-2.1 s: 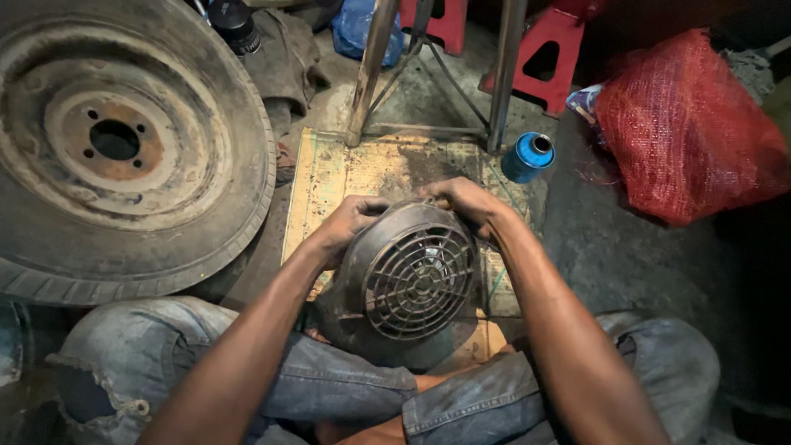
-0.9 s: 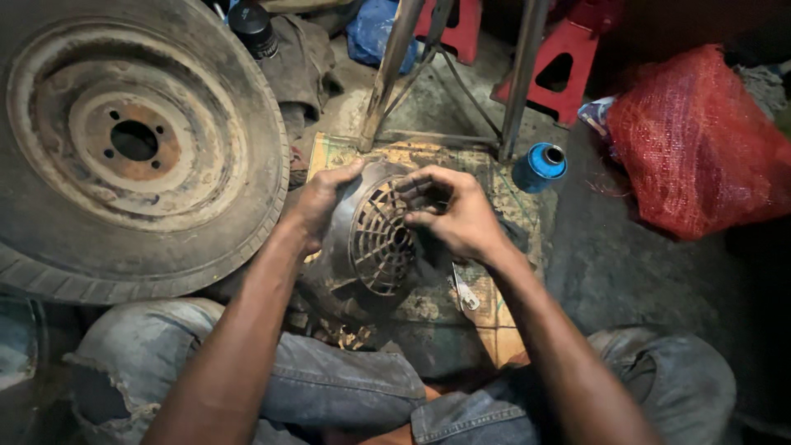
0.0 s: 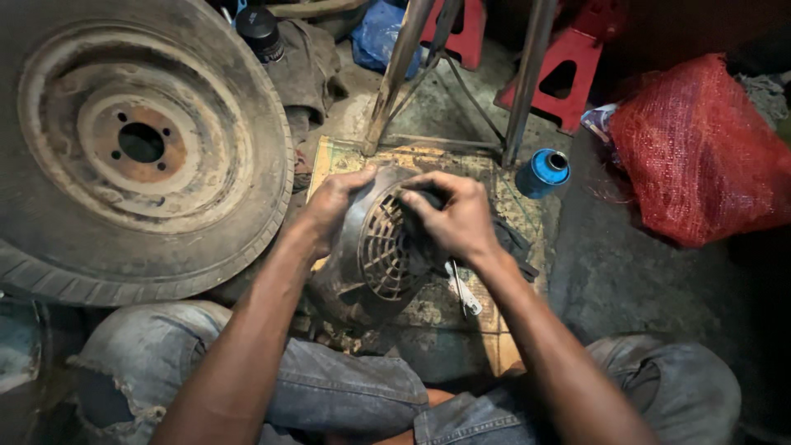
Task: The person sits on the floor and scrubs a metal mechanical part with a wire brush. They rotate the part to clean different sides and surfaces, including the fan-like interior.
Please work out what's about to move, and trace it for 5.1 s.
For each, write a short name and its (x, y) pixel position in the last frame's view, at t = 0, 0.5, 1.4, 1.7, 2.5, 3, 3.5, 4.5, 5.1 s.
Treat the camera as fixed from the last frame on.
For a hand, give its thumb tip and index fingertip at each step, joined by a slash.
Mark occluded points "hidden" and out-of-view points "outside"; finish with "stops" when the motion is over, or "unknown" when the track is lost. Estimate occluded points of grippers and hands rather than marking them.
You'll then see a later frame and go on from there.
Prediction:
black round fan cover with grille: (374, 247) (376, 250) (376, 245) (395, 245) (404, 254) (400, 257) (395, 250) (369, 253) (374, 255)
dirty grey rag: (426, 235) (427, 236) (423, 240) (429, 252) (449, 259) (349, 236) (416, 176) (443, 273) (439, 257)
left hand: (372, 169)/(393, 184) (382, 173)/(403, 180) (401, 205)/(406, 196) (404, 191)/(419, 204) (412, 215)/(420, 218) (356, 204)/(341, 201) (410, 182)/(420, 192) (363, 188)/(375, 196) (381, 185)/(389, 200)
right hand: (404, 200)/(407, 184) (414, 205)/(411, 188) (408, 212)/(414, 187) (422, 175)/(414, 166) (446, 183)/(440, 193) (443, 181)/(440, 189) (434, 177)/(424, 175) (420, 288)/(415, 232) (433, 211)/(420, 185)

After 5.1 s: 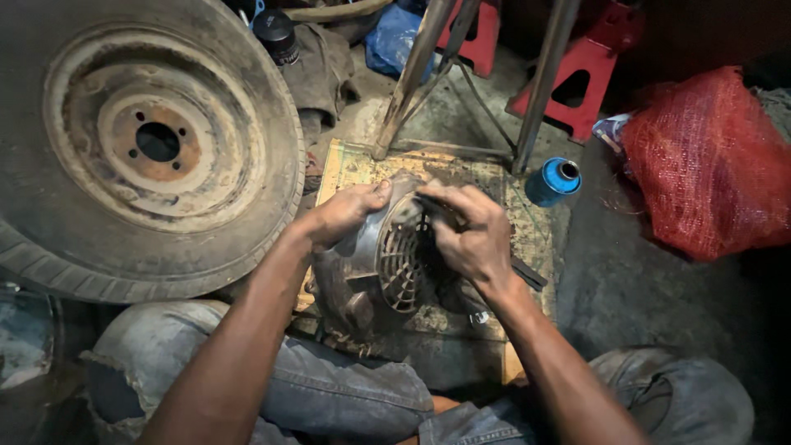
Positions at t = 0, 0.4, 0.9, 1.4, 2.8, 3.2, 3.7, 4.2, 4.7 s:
black round fan cover with grille: (381, 256) (380, 258) (380, 259) (379, 250) (387, 267) (396, 272) (395, 271) (402, 266) (405, 266)
dirty grey rag: (445, 260) (445, 263) (438, 253) (445, 253) (424, 271) (410, 251) (354, 247) (408, 202) (466, 203)
left hand: (389, 187)/(397, 201) (386, 192)/(393, 204) (389, 185)/(406, 206) (390, 204)/(405, 211) (408, 234)/(413, 237) (370, 220)/(350, 214) (374, 237)/(365, 223) (416, 215)/(425, 208) (409, 227)/(420, 229)
right hand: (440, 214)/(428, 188) (419, 212)/(422, 199) (416, 230)/(415, 205) (425, 226)/(427, 198) (428, 191)/(429, 190) (437, 193)/(438, 193) (434, 192)/(436, 191) (436, 181)/(432, 181) (453, 180)/(445, 185)

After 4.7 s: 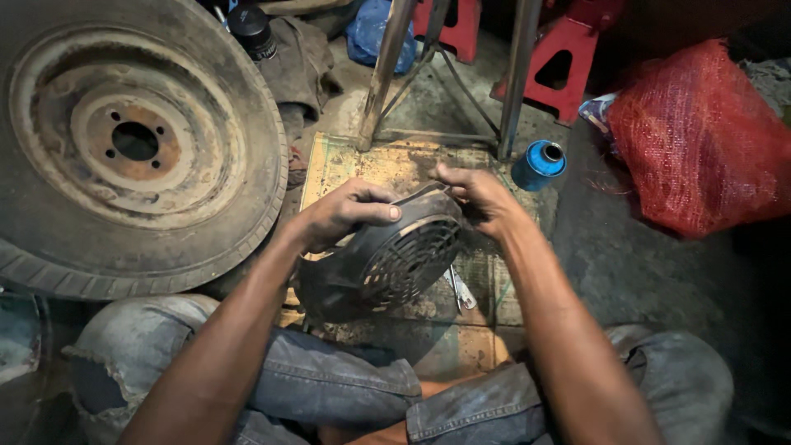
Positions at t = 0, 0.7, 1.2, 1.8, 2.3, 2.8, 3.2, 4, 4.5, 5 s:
black round fan cover with grille: (393, 256) (391, 265) (332, 215) (362, 237) (368, 241) (372, 243) (374, 242) (380, 252) stops
dirty grey rag: (455, 192) (477, 253) (498, 222) (423, 245) (426, 246) (429, 246) (441, 260) (431, 261) (429, 255) (425, 248)
left hand: (395, 217)/(407, 219) (363, 234)/(386, 230) (284, 157)/(306, 155) (361, 180)/(364, 187) (373, 180)/(373, 191) (381, 179)/(377, 193) (392, 212)/(401, 212) (378, 206)/(384, 174) (382, 211)/(376, 210) (399, 219)/(399, 218)
right hand: (441, 169)/(434, 174) (446, 239)/(452, 233) (539, 201)/(519, 191) (405, 207)/(398, 189) (405, 212)/(405, 194) (413, 226)/(407, 207) (407, 224)/(419, 190) (418, 179)/(422, 169) (413, 181)/(419, 166) (419, 178)/(424, 169)

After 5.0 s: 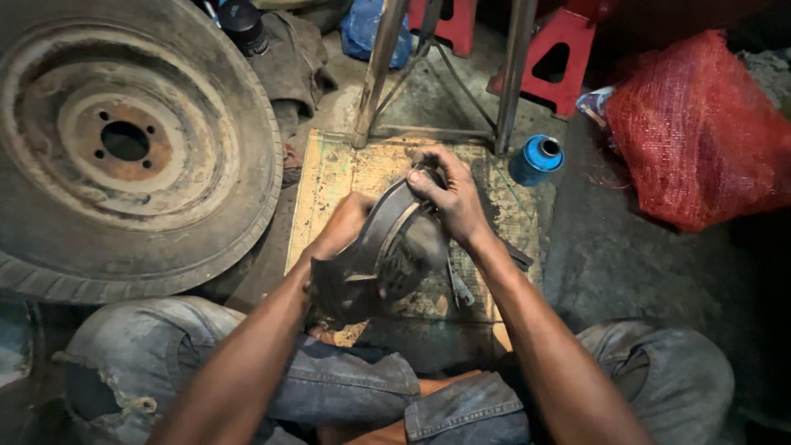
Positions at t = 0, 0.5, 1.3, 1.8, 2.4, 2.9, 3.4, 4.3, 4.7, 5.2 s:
black round fan cover with grille: (381, 253) (382, 247) (394, 251) (389, 248) (367, 240) (368, 236) (362, 239) (363, 246) stops
dirty grey rag: (420, 247) (364, 173) (471, 207) (457, 177) (519, 231) (545, 217) (429, 240) (418, 248) (418, 247) (423, 240)
left hand: (394, 218)/(393, 217) (370, 178)/(365, 160) (398, 245)/(416, 205) (396, 231)/(409, 192) (353, 182)/(374, 175) (355, 177)/(374, 172) (357, 179)/(379, 169) (370, 187)/(390, 173) (374, 184)/(393, 172) (393, 228)/(403, 213)
right hand: (413, 177)/(417, 168) (416, 174)/(417, 172) (443, 180)/(447, 185) (461, 141)/(450, 150) (539, 241)/(515, 208) (577, 210)/(580, 169) (403, 224)/(406, 199) (405, 233)/(397, 209) (402, 231)/(401, 216) (407, 218)/(415, 206)

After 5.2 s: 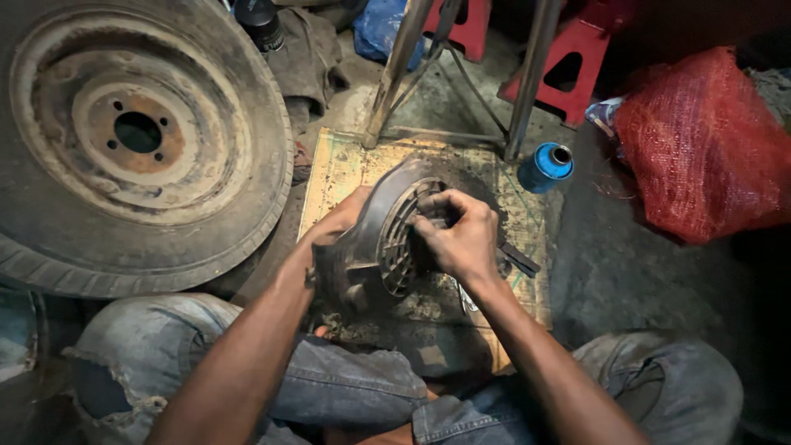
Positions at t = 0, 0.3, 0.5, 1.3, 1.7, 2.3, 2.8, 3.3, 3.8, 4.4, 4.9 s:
black round fan cover with grille: (377, 245) (376, 244) (392, 266) (390, 253) (387, 253) (394, 252) (396, 254) (399, 257) (370, 248) stops
dirty grey rag: (433, 241) (434, 242) (445, 246) (432, 259) (419, 272) (359, 211) (402, 172) (474, 179) (495, 256) (485, 287) (448, 271)
left hand: (403, 227)/(413, 213) (410, 201)/(417, 184) (423, 196)/(433, 190) (401, 232)/(409, 218) (357, 213)/(363, 191) (346, 200)/(338, 193) (398, 183)/(406, 170) (398, 212)/(421, 172) (361, 182)/(378, 165) (373, 176)/(384, 180) (371, 172)/(381, 178)
right hand: (418, 218)/(426, 206) (413, 220)/(421, 200) (428, 164)/(427, 165) (433, 174)/(430, 174) (433, 175)/(430, 173) (428, 179)/(425, 174) (434, 159)/(434, 151) (493, 140)/(483, 133) (488, 229)/(468, 217) (450, 263)/(448, 251) (401, 238)/(392, 222)

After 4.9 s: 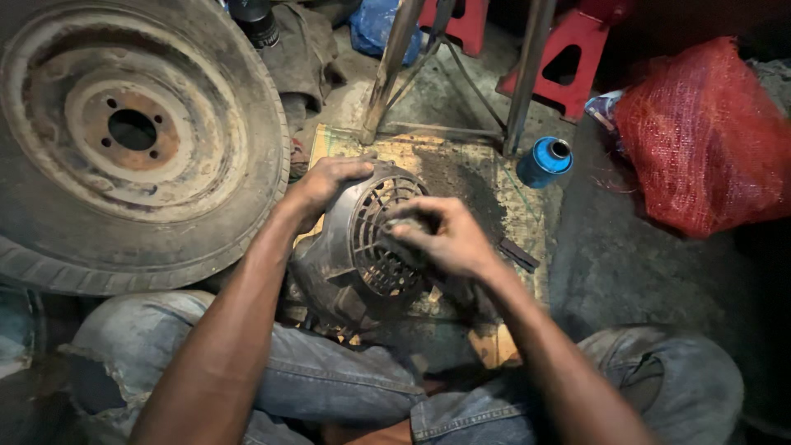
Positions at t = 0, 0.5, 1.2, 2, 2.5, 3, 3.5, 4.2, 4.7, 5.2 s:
black round fan cover with grille: (368, 245) (371, 245) (377, 243) (390, 236) (402, 249) (382, 248) (396, 241) (404, 243) (403, 248) (409, 246)
dirty grey rag: (445, 266) (422, 260) (421, 262) (440, 252) (438, 246) (421, 265) (434, 245) (370, 214) (372, 194) (428, 170)
left hand: (367, 167)/(378, 173) (372, 165)/(383, 165) (381, 149)/(405, 170) (399, 209)/(397, 219) (399, 213)/(404, 215) (365, 211)/(363, 202) (387, 219)/(388, 206) (377, 209)/(370, 203) (377, 156)/(390, 165) (408, 222)/(419, 200)
right hand: (397, 233)/(389, 217) (379, 235)/(381, 221) (396, 236)/(404, 224) (438, 182)/(444, 160) (422, 158)/(407, 145) (408, 168)/(407, 157) (440, 162)/(440, 158) (451, 165)/(447, 163) (442, 165)/(442, 164) (442, 164)/(431, 175)

